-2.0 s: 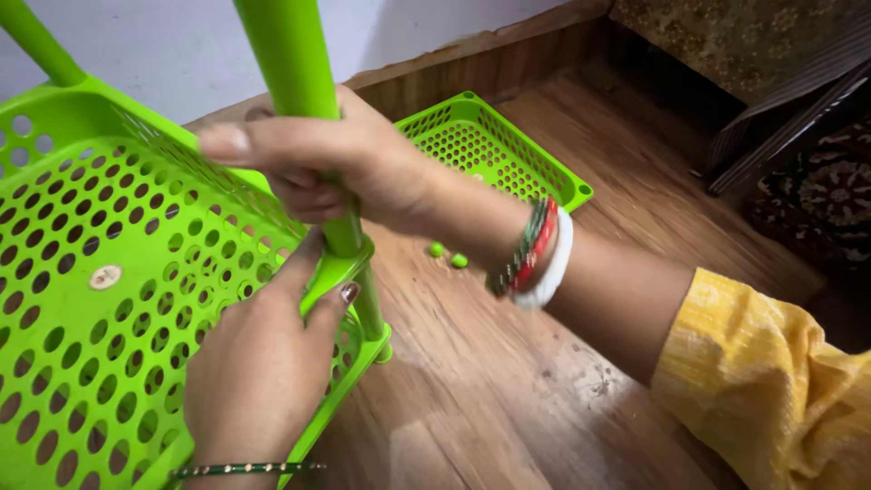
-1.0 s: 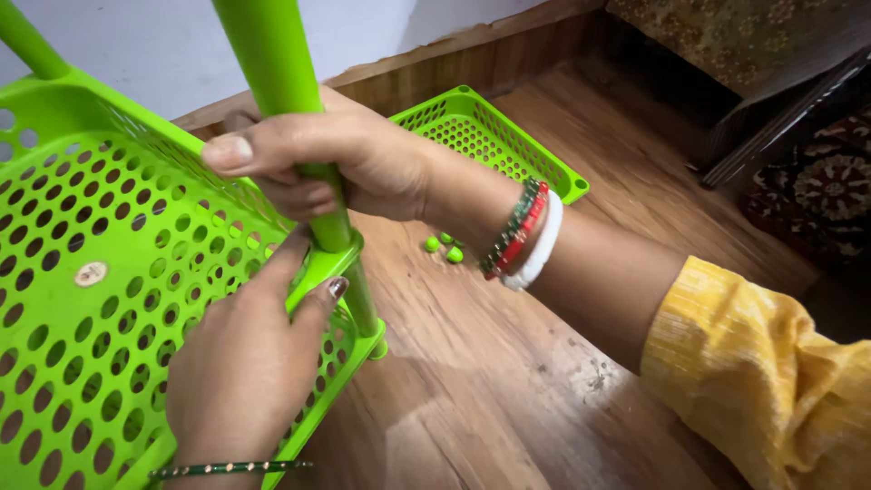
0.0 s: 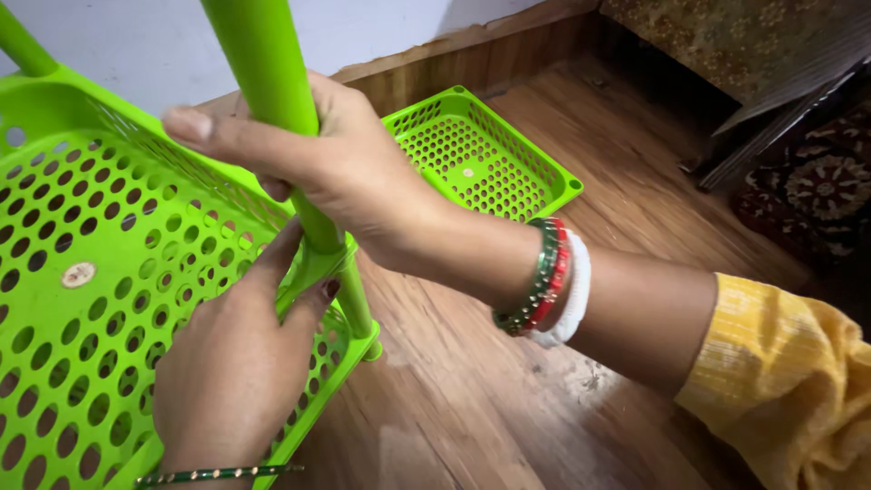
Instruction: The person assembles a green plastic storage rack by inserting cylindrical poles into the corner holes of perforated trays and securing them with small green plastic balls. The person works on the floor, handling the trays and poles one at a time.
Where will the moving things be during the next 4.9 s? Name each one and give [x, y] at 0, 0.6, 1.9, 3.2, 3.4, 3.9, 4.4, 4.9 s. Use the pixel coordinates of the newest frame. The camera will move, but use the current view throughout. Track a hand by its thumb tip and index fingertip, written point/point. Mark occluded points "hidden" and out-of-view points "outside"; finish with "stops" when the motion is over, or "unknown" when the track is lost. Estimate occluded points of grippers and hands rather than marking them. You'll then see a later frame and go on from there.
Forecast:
green plastic tiered rack: [120, 289] [116, 290] [123, 291] [122, 291] [127, 292] [96, 299] stops
green plastic pole: [279, 95] [277, 97] [273, 97] [265, 96] [269, 96] [277, 103] [274, 139] [257, 182]
left hand: [329, 285]/[299, 227] [329, 287]/[304, 227] [323, 300]/[301, 259] [319, 298]/[293, 238] [319, 300]/[291, 242] [271, 283]/[266, 225] [172, 244]/[219, 242] [30, 239]/[184, 234]
right hand: [168, 121]/[226, 161] [159, 129]/[200, 145] [229, 206]/[296, 186] [299, 209]/[248, 121] [290, 239]/[267, 138] [307, 202]/[278, 117] [289, 196]/[283, 144] [259, 223]/[265, 175]

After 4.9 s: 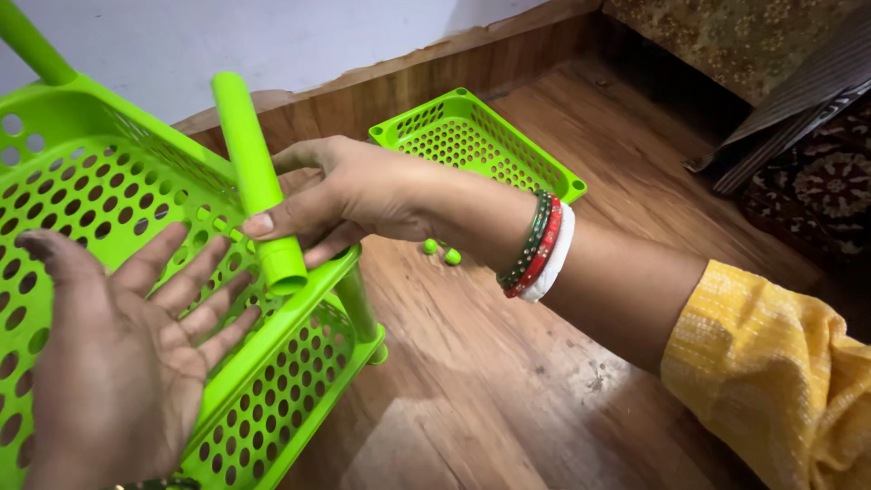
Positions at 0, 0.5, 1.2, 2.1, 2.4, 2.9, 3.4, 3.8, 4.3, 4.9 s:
green plastic pole: [257, 184] [232, 193] [218, 182] [247, 128] [285, 89] [458, 71] [480, 140] [477, 168] [462, 199] [439, 186]
left hand: [34, 242]/[187, 236] [33, 202]/[210, 176] [26, 216]/[188, 174] [87, 189]/[173, 149] [151, 74]/[185, 56] [277, 73]/[245, 43] [407, 102]/[396, 96] [426, 119]/[418, 112] [407, 126]/[378, 148] [389, 104]/[358, 91]
right hand: [258, 224]/[266, 176] [249, 238]/[243, 162] [247, 243]/[236, 161] [290, 171]/[238, 143] [333, 117]/[275, 103] [478, 83]/[450, 75] [487, 162]/[485, 143] [494, 192]/[489, 168] [489, 210]/[475, 189] [441, 204]/[440, 178]

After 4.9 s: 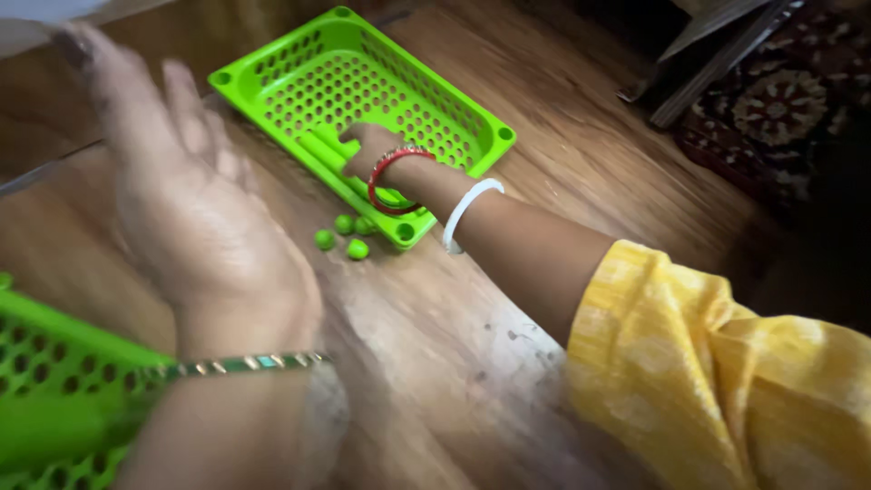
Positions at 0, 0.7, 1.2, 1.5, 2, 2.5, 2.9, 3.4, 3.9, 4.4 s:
green plastic tiered rack: [61, 402] outside outside outside outside outside outside outside outside outside
green plastic pole: [340, 152] [270, 232] stops
left hand: [89, 81]/[103, 40] [17, 354]/outside [85, 378]/outside [73, 445]/outside outside outside outside outside outside outside
right hand: [348, 173]/[346, 138] outside outside outside/[25, 258] outside outside outside outside outside outside

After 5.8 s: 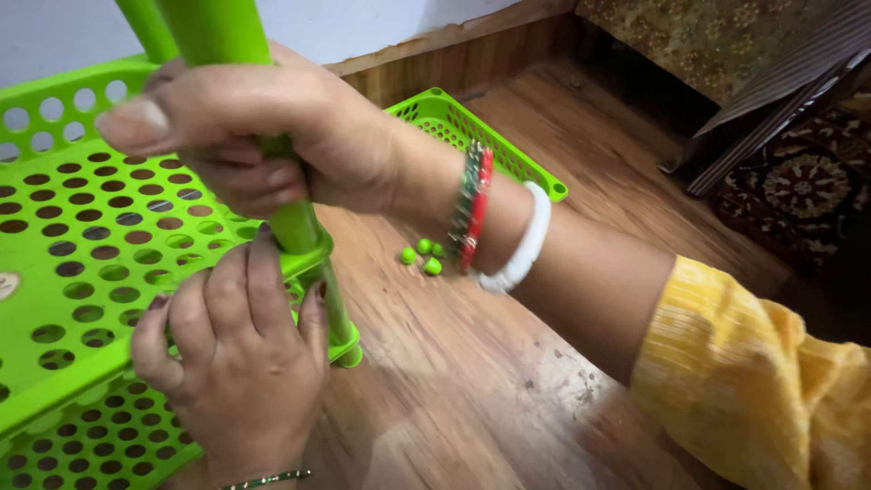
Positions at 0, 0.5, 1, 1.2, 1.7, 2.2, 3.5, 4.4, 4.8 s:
green plastic pole: [245, 88] [228, 78] [232, 85] [233, 82] [224, 84] [235, 83] [237, 89] [251, 90] [225, 89]
right hand: [121, 99]/[253, 150] [81, 109]/[164, 166] [115, 117]/[163, 155] [125, 106]/[153, 144] [114, 122]/[145, 168] [135, 182]/[235, 174] [251, 234]/[243, 118] [271, 229]/[254, 115] [276, 229]/[219, 135]

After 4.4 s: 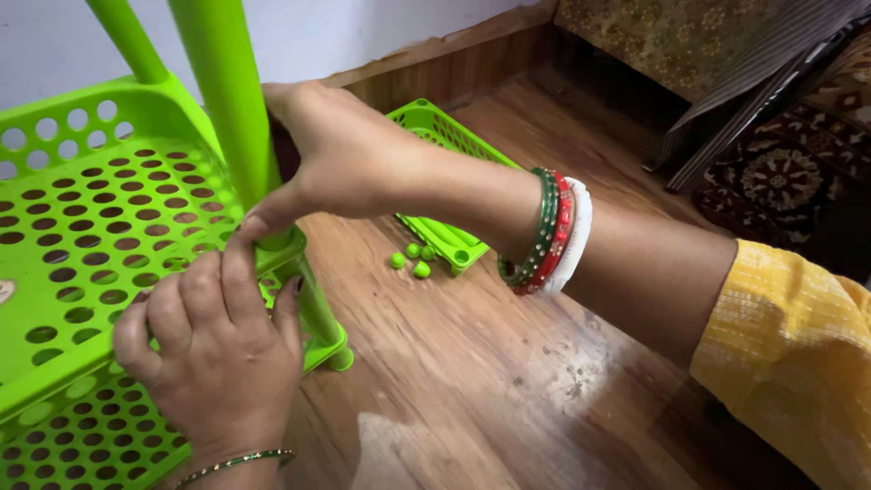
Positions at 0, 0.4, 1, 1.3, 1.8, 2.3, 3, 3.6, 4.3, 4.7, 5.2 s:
green plastic tiered rack: [84, 297] [79, 300] [70, 304] [71, 302] [67, 307] [71, 309] [65, 313] [51, 317] [48, 319] outside outside
green plastic pole: [231, 95] [207, 95] [209, 96] [182, 97] [216, 92] [194, 101] [196, 101] [228, 100] [232, 98] [221, 107] [158, 111]
left hand: [284, 280]/[233, 250] [285, 282]/[233, 249] [286, 286]/[233, 247] [285, 288]/[230, 243] [286, 293]/[236, 245] [285, 292]/[230, 255] [281, 299]/[227, 255] [288, 299]/[230, 251] [279, 293]/[231, 250] [241, 259]/[222, 235] [203, 248]/[213, 225]
right hand: [257, 230]/[237, 121] [261, 230]/[203, 141] [250, 233]/[194, 134] [241, 243]/[197, 159] [253, 234]/[204, 143] [229, 256]/[216, 161] [236, 251]/[208, 125] [271, 226]/[204, 165] [234, 188]/[212, 124] [233, 162]/[217, 66] [182, 186]/[171, 78]

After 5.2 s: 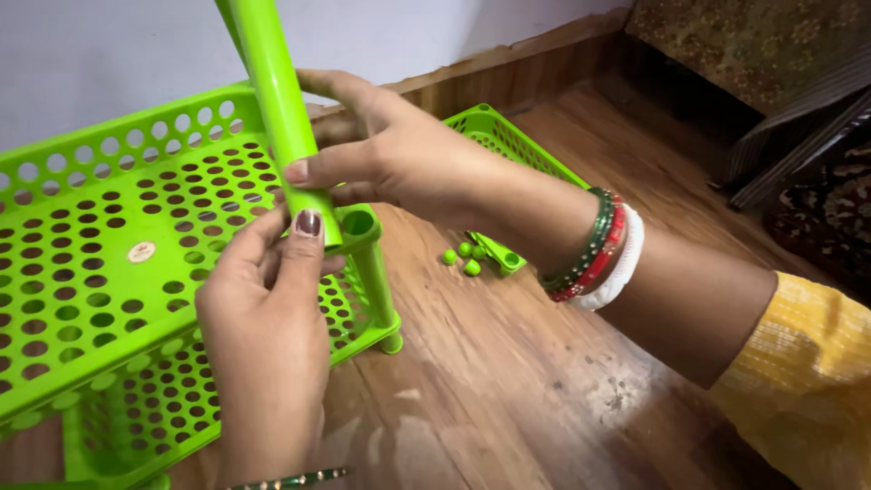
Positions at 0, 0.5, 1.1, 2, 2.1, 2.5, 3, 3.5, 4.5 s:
green plastic pole: [283, 106] [282, 110] [292, 109] [405, 63] [427, 61] [512, 112] [524, 171] [500, 200] [496, 202]
left hand: [306, 226]/[312, 208] [108, 208]/[249, 162] [106, 200]/[251, 159] [263, 81]/[269, 73] [302, 77]/[299, 76] [391, 114]/[365, 120] [448, 144]/[422, 159] [454, 157]/[431, 169] [459, 156]/[439, 174]
right hand: [298, 171]/[290, 79] [301, 167]/[284, 84] [301, 170]/[296, 88] [412, 65]/[394, 50] [435, 58]/[421, 54] [520, 107]/[505, 116] [525, 176]/[531, 167] [512, 214]/[513, 191] [490, 234]/[495, 205]

